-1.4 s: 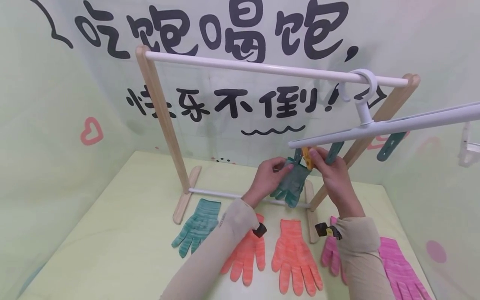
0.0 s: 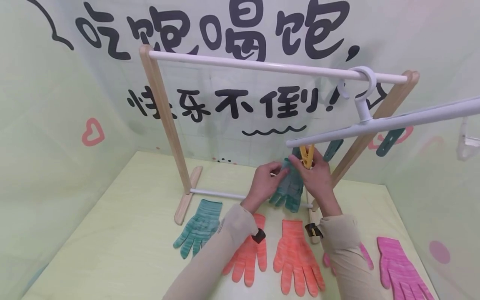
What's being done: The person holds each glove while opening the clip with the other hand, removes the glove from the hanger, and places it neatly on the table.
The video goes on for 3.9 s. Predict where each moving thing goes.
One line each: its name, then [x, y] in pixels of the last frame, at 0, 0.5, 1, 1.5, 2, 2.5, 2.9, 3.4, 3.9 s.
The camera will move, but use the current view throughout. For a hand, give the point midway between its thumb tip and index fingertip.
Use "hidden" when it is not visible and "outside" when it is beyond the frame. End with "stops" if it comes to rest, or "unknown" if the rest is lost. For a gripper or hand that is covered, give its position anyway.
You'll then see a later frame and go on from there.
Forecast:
teal knit glove: [289, 185] [287, 186] [273, 187] [239, 189] [206, 203] [182, 213] [168, 217] [154, 222] [150, 223]
white plastic clip hanger: [367, 127] [366, 127] [371, 126] [337, 123] stops
left hand: [282, 169] [281, 170] [267, 168] [230, 168] [198, 177] [173, 186] [157, 189] [148, 195] [144, 202]
right hand: [288, 153] [288, 154] [287, 152] [286, 152] [291, 163] [293, 177] [292, 188] [296, 196] [295, 201]

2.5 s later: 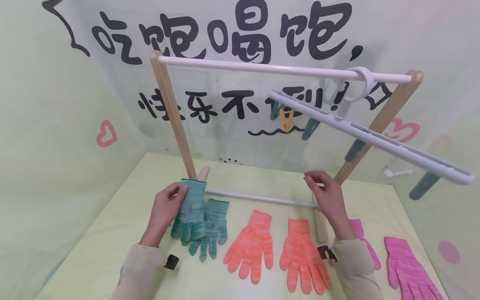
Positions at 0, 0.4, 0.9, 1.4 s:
teal knit glove: [191, 210] [177, 214] [163, 219] [159, 220]
left hand: [182, 185] [166, 188] [158, 193] [154, 200]
right hand: [299, 176] [297, 186] [301, 194] [301, 199]

